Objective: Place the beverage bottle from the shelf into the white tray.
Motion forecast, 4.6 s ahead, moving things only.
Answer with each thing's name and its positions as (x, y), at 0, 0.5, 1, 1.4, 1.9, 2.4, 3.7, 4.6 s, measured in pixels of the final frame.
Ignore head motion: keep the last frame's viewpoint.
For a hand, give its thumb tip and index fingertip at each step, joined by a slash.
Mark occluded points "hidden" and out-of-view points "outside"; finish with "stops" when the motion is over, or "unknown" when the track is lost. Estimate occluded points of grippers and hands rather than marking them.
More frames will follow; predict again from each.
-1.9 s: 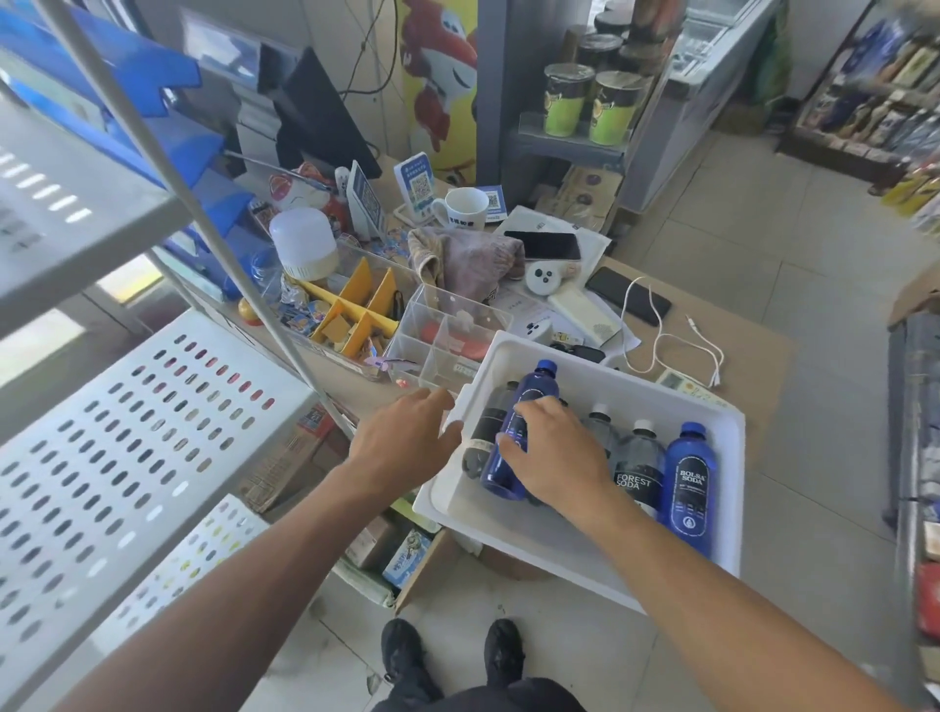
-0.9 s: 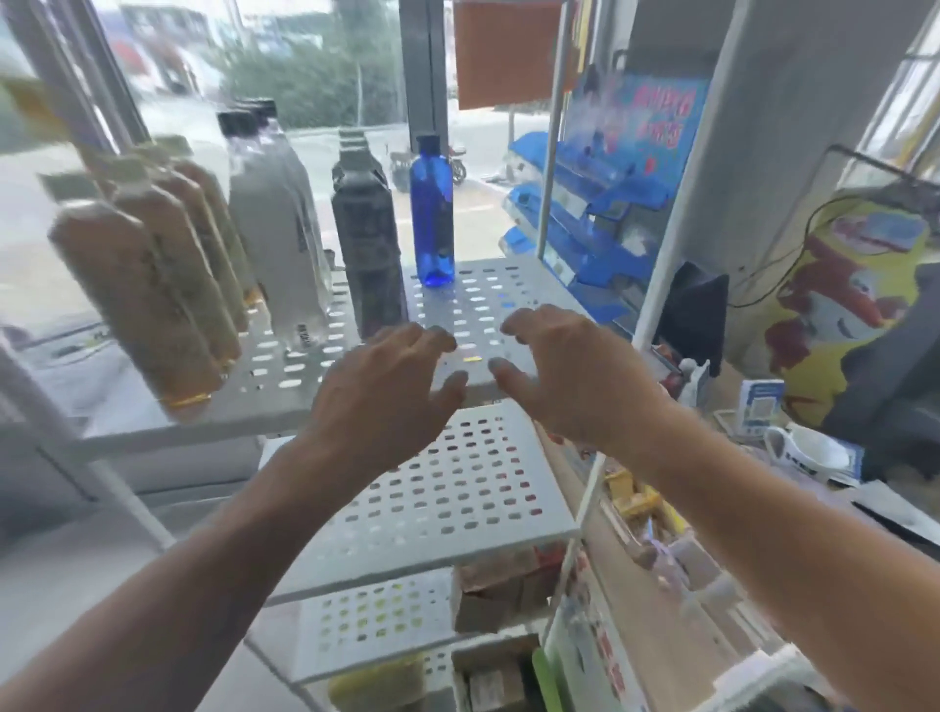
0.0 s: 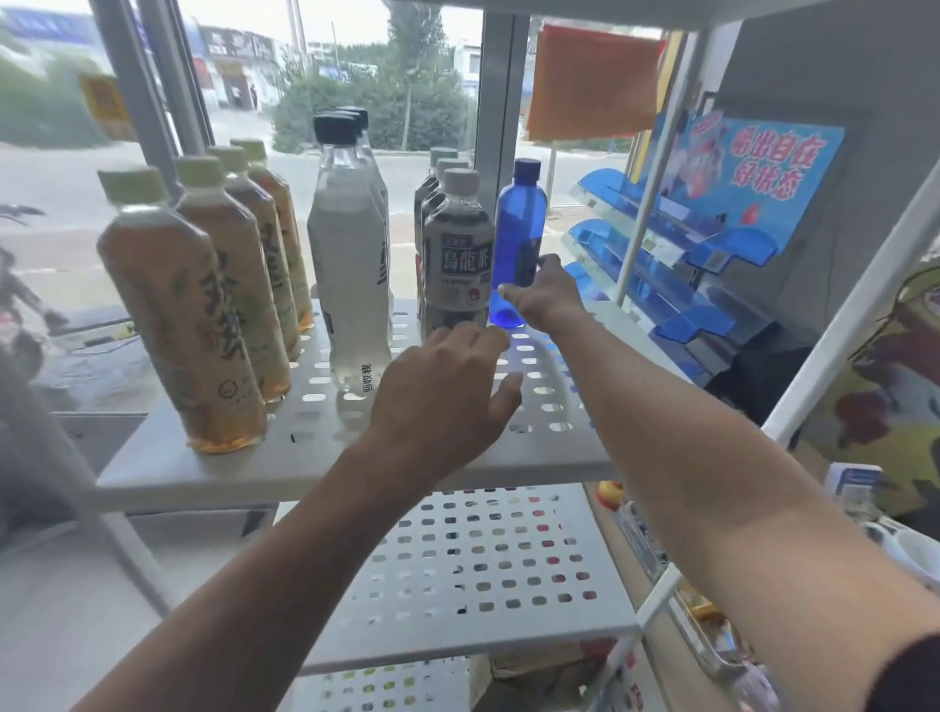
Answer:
blue soda bottle: (517, 247) (553, 272) (674, 400) outside outside outside outside outside
left hand: (516, 369)/(502, 340) (529, 362)/(519, 334) (677, 391)/(645, 371) outside/(900, 560) outside outside outside (466, 452)/(452, 421)
right hand: (502, 284)/(535, 267) (532, 303)/(572, 294) (650, 446)/(682, 428) (908, 677)/(922, 619) outside outside outside (493, 438)/(520, 373)

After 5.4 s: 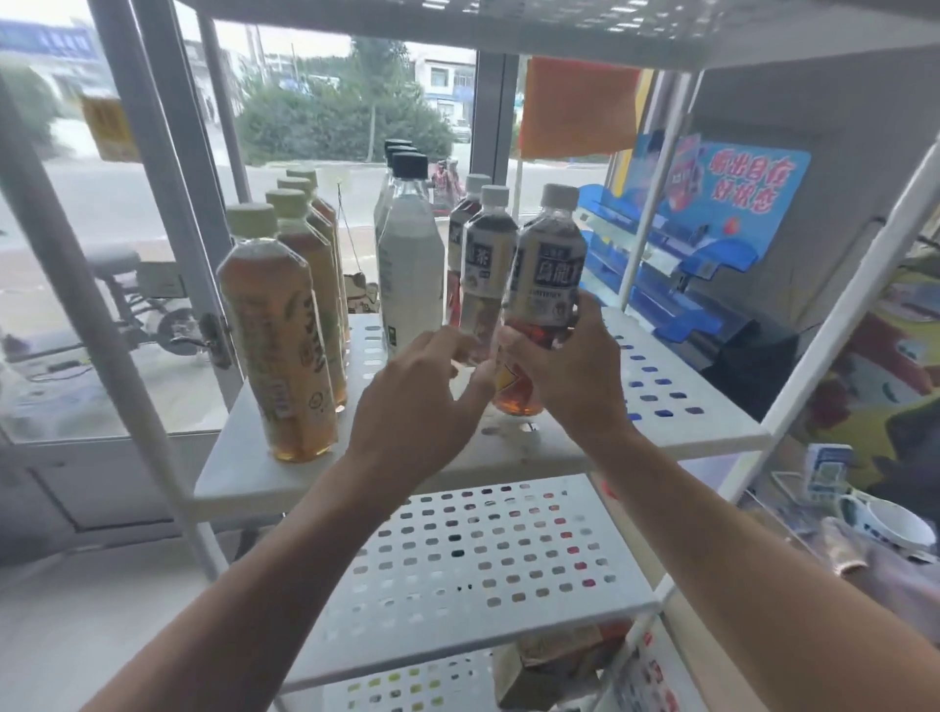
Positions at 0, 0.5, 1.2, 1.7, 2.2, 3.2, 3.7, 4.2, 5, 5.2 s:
patterned oolong tea bottle: (539, 301) (739, 431) outside outside outside outside stops
patterned oolong tea bottle: (486, 272) (486, 272) (486, 272) (486, 272) (486, 272) (486, 272) (486, 272) (486, 272) (523, 293) (607, 318)
left hand: (493, 357)/(479, 338) (785, 465)/(738, 400) outside outside outside outside/(910, 676) (655, 491)/(639, 460) (491, 401)/(479, 380) (488, 354)/(480, 345) (543, 330)/(525, 313)
right hand: (501, 331)/(544, 294) (685, 488)/(744, 412) outside outside outside outside (678, 490)/(686, 463) (494, 336)/(526, 293) (506, 343)/(517, 320) (586, 375)/(587, 342)

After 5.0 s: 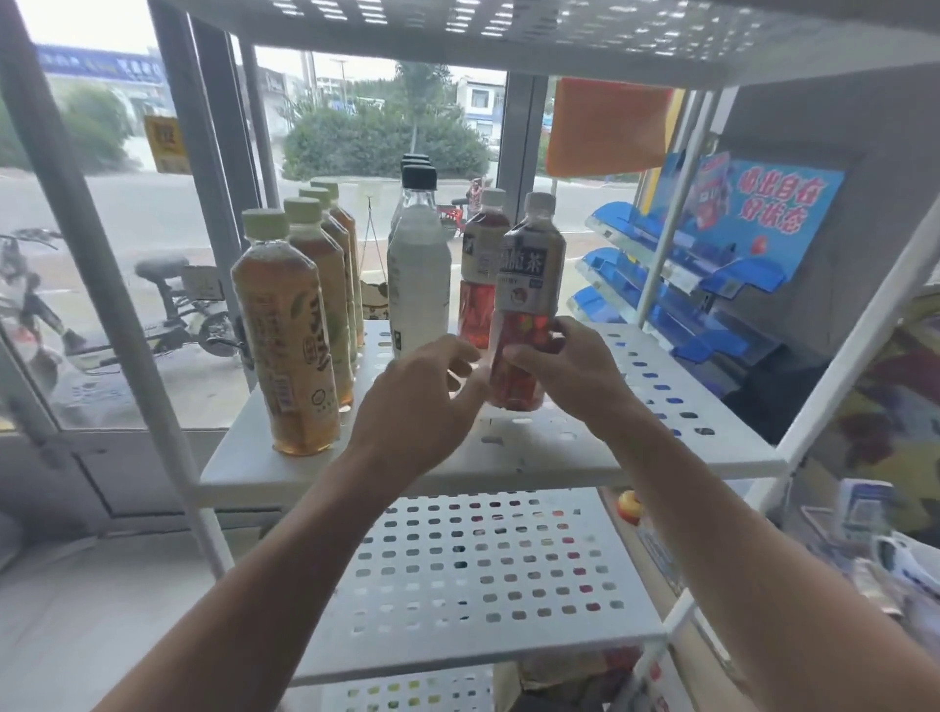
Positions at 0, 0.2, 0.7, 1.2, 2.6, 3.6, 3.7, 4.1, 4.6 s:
patterned oolong tea bottle: (524, 304) (597, 329) (884, 551) outside outside outside stops
left hand: (485, 362)/(480, 353) (537, 339)/(523, 323) (916, 576)/(854, 509) outside outside outside outside (661, 521)/(637, 477) (502, 418)/(487, 384)
right hand: (507, 352)/(521, 331) (581, 387)/(585, 354) (864, 617)/(831, 543) outside outside outside outside (697, 538)/(707, 492) (504, 338)/(532, 304)

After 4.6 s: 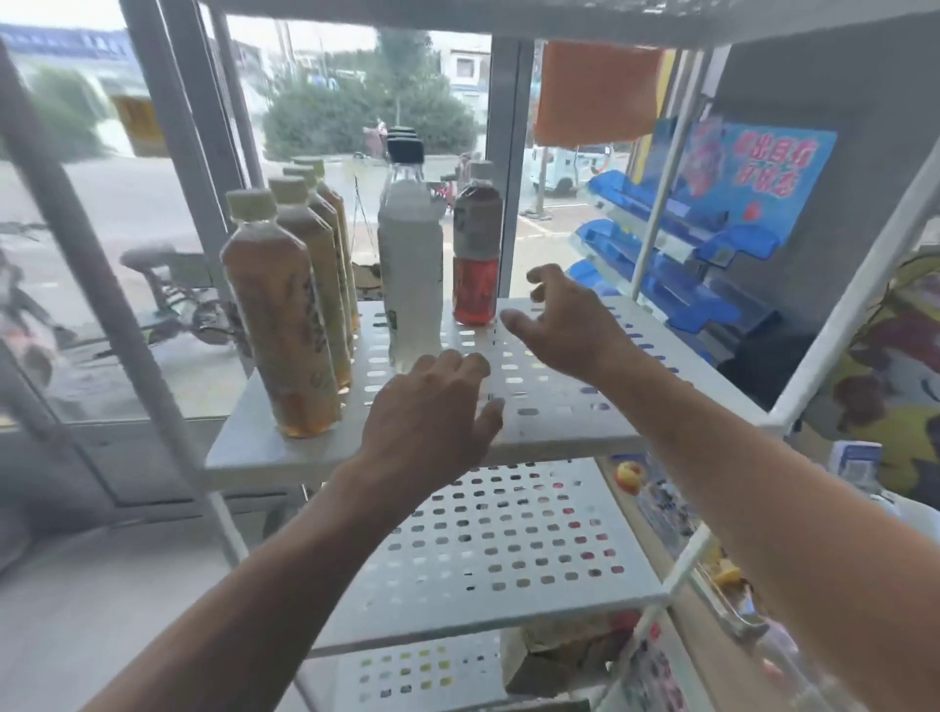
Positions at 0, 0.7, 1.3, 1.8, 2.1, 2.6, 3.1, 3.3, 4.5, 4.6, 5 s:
red oolong tea bottle with half label: (476, 247) (488, 248) (637, 338) (910, 598) outside outside outside outside outside stops
left hand: (502, 392)/(487, 359) (479, 373)/(462, 348) (592, 336)/(581, 318) outside/(931, 539) outside outside outside outside (904, 692)/(852, 622) (831, 629)/(782, 571) (573, 456)/(548, 418)
right hand: (501, 313)/(528, 278) (472, 268)/(501, 249) (650, 369)/(633, 335) outside/(884, 569) outside outside outside outside (938, 703)/outside (871, 630)/(869, 591) (608, 428)/(619, 372)

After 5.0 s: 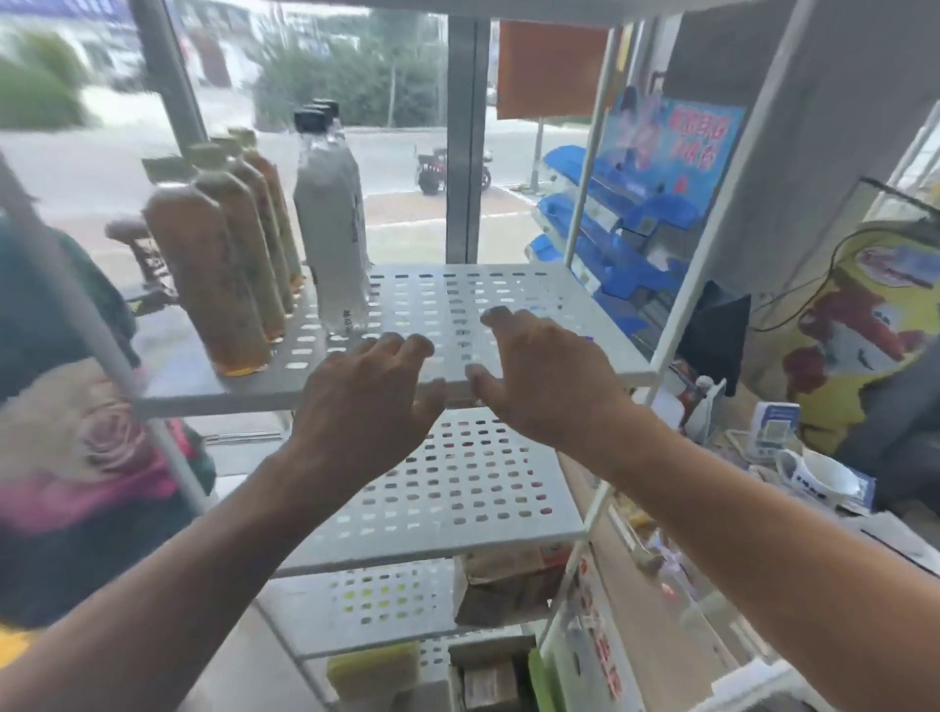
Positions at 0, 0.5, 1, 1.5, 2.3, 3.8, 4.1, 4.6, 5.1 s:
clear Sprite bottle with black cap: (332, 228) (332, 228) (348, 233) (464, 297) outside outside outside stops
left hand: (437, 383)/(425, 353) (326, 327)/(314, 307) (306, 303)/(304, 286) (435, 296)/(444, 296) outside outside outside (839, 688)/(828, 644) (551, 469)/(542, 438)
right hand: (465, 359)/(485, 316) (308, 264)/(368, 205) (318, 274)/(363, 227) (449, 345)/(490, 272) outside outside outside outside (567, 479)/(588, 447)

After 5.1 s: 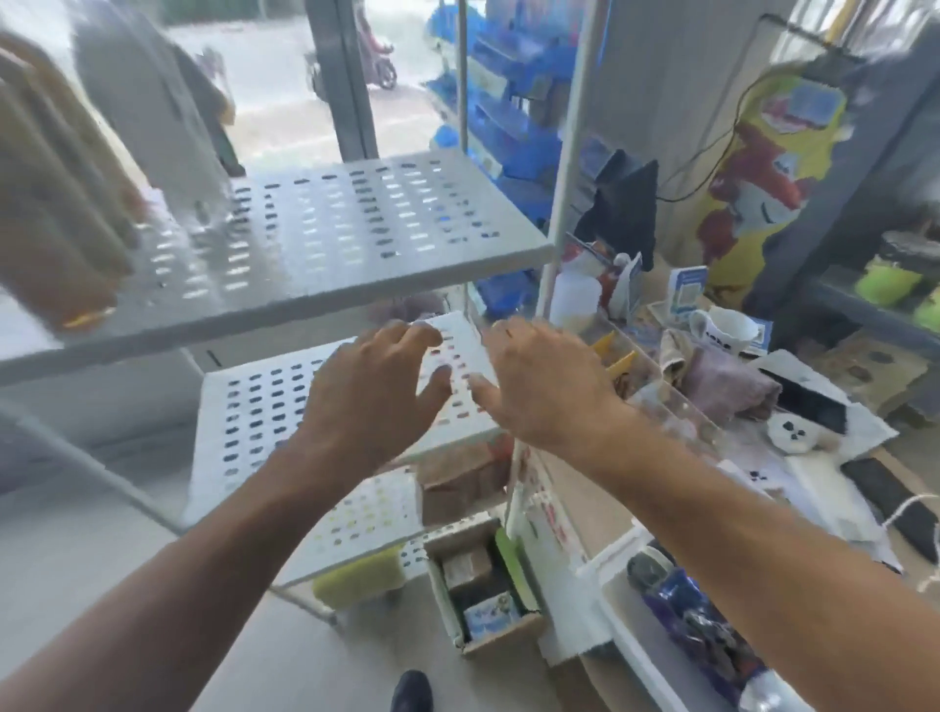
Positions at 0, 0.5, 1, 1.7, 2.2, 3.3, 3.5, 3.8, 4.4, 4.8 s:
yellow tea bottle with green cap: (37, 220) (37, 220) (37, 220) (23, 212) (265, 232) outside outside outside outside outside
left hand: (446, 361)/(436, 333) (183, 322)/(181, 301) (35, 335)/(29, 314) outside (280, 283)/(276, 247) outside outside (881, 626)/(865, 588) (860, 645)/(854, 603) (839, 594)/(829, 545)
right hand: (464, 368)/(485, 333) (181, 278)/(201, 237) outside/(29, 184) outside/(65, 216) (242, 316)/(318, 244) outside outside (903, 702)/outside (899, 705)/outside (866, 647)/(896, 633)

